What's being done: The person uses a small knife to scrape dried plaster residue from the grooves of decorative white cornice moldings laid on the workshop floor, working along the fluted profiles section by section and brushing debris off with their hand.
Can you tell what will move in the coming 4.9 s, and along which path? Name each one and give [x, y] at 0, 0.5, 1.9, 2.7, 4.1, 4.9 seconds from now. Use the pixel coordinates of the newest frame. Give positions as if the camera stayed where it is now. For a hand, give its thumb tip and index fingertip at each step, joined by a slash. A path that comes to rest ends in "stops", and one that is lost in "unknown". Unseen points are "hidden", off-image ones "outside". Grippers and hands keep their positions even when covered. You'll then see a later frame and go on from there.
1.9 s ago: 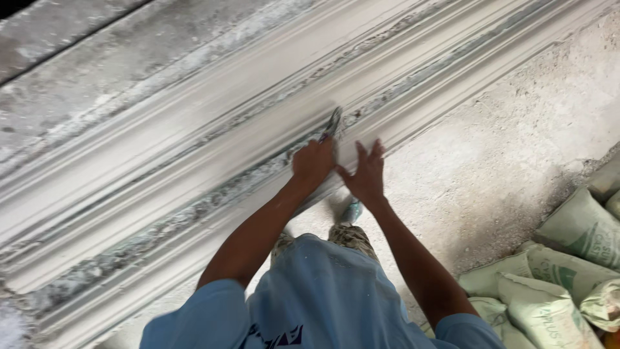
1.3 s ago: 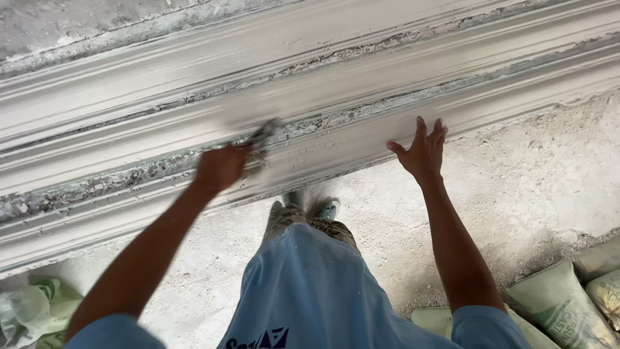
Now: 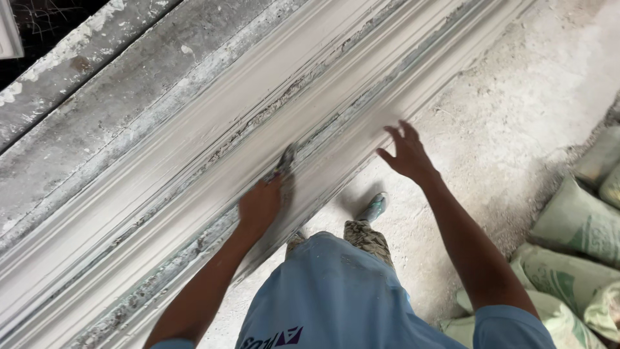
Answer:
small putty knife with purple handle: [281, 167] [373, 88] [419, 56] [413, 58] [474, 6] [474, 1]
left hand: [278, 187]/[283, 178] [374, 104]/[373, 102] [418, 77]/[417, 71] [416, 73]/[414, 66] [475, 23]/[472, 15] [475, 18]/[471, 13]
right hand: [377, 152]/[386, 126] [404, 120]/[413, 83] [458, 73]/[467, 44] outside outside outside

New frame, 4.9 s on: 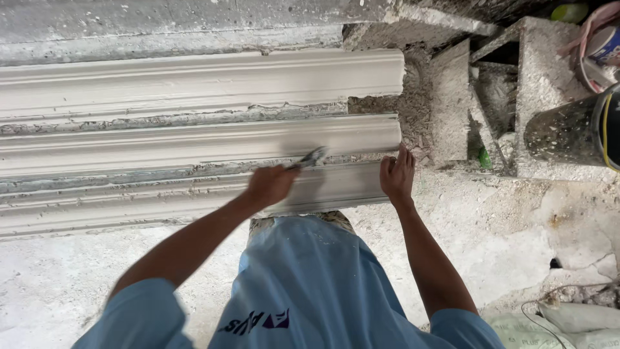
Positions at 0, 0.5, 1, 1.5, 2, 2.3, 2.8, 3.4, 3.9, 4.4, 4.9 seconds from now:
small putty knife with purple handle: [303, 162] [339, 163] [343, 166] [345, 166] [374, 162] [377, 159] [290, 173] [169, 233] [37, 309] outside outside
left hand: [289, 178]/[297, 170] [321, 177]/[326, 172] [330, 182]/[336, 175] [343, 184]/[349, 175] [355, 181]/[362, 173] [367, 176]/[371, 171] [279, 188]/[281, 166] [179, 247]/[167, 238] [33, 314]/[53, 297] outside outside
right hand: [386, 155]/[399, 141] [389, 162]/[395, 153] [392, 165]/[393, 156] [392, 164]/[392, 154] [392, 163]/[395, 153] [393, 161]/[400, 149] [395, 157]/[402, 143] [225, 192]/[230, 187] [55, 309]/[18, 295] outside outside

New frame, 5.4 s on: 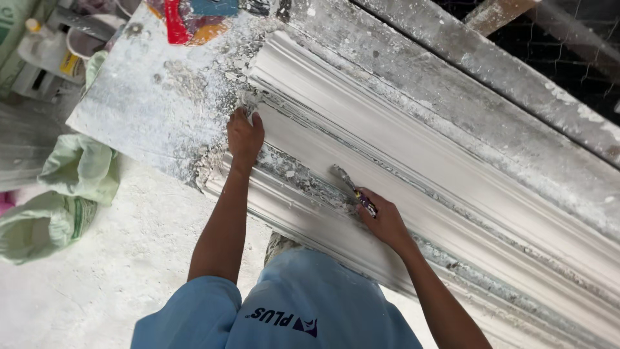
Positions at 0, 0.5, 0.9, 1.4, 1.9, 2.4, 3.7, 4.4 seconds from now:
small putty knife with purple handle: [355, 190] [336, 179] [341, 173] [313, 155] [293, 153] [284, 147] [363, 186] [435, 219]
left hand: [258, 109]/[246, 104] [257, 135]/[234, 119] [327, 175]/[328, 162] [294, 157]/[294, 147] [302, 161]/[300, 158] [267, 144]/[280, 138] [349, 177]/[365, 179] [423, 210]/[436, 212]
right hand: [358, 206]/[358, 188] [343, 195]/[341, 177] [352, 185]/[344, 169] [319, 165]/[312, 151] [299, 187]/[304, 154] [415, 247]/[429, 236] [442, 272]/[459, 267] [506, 307]/[523, 305]

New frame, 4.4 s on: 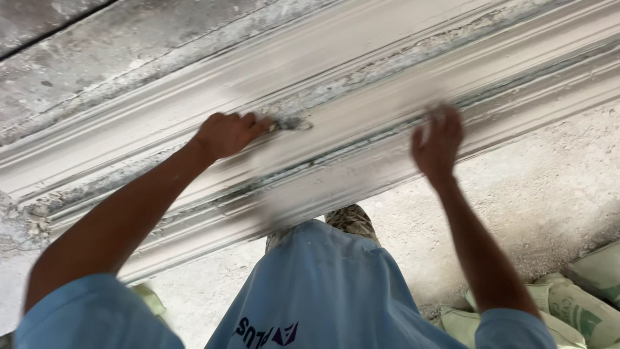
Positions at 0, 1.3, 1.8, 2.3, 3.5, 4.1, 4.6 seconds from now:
small putty knife with purple handle: [277, 124] [566, 6] outside outside outside outside outside
left hand: [254, 131]/[271, 117] [543, 18]/[558, 5] outside outside outside outside outside
right hand: [420, 122]/[432, 104] [594, 63]/[605, 44] outside outside outside outside outside

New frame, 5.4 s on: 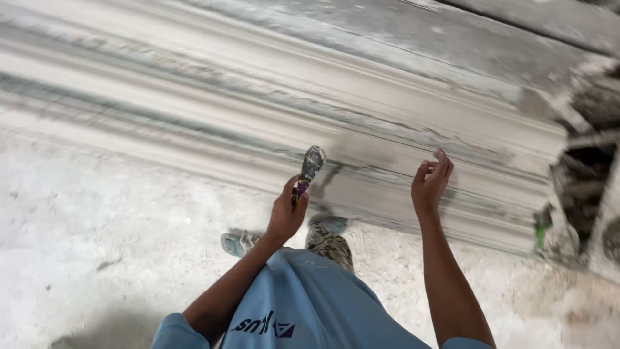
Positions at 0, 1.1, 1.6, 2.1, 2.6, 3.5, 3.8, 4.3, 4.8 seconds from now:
small putty knife with purple handle: [305, 176] outside outside outside outside outside outside outside outside
left hand: [304, 194]/[298, 176] [6, 192]/outside outside outside outside outside outside outside outside
right hand: [426, 159]/[441, 146] [2, 135]/[14, 140] outside outside outside outside outside outside outside

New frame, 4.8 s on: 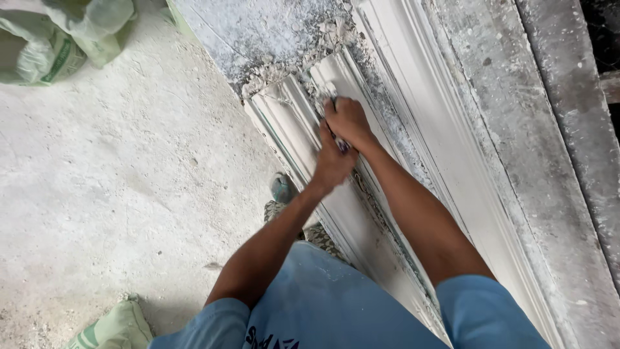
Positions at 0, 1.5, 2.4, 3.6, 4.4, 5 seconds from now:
small putty knife with purple handle: [331, 111] [347, 164] [357, 176] [385, 222] [397, 245] [392, 240]
left hand: [355, 138]/[323, 108] [328, 166]/[343, 164] [342, 165]/[353, 169] [371, 217]/[381, 219] [383, 237]/[396, 241] [383, 240]/[390, 239]
right hand: [314, 86]/[326, 105] [409, 273]/[429, 278] [405, 279]/[425, 285] [406, 276]/[421, 283] [444, 333]/[458, 342] [435, 330]/[446, 334]

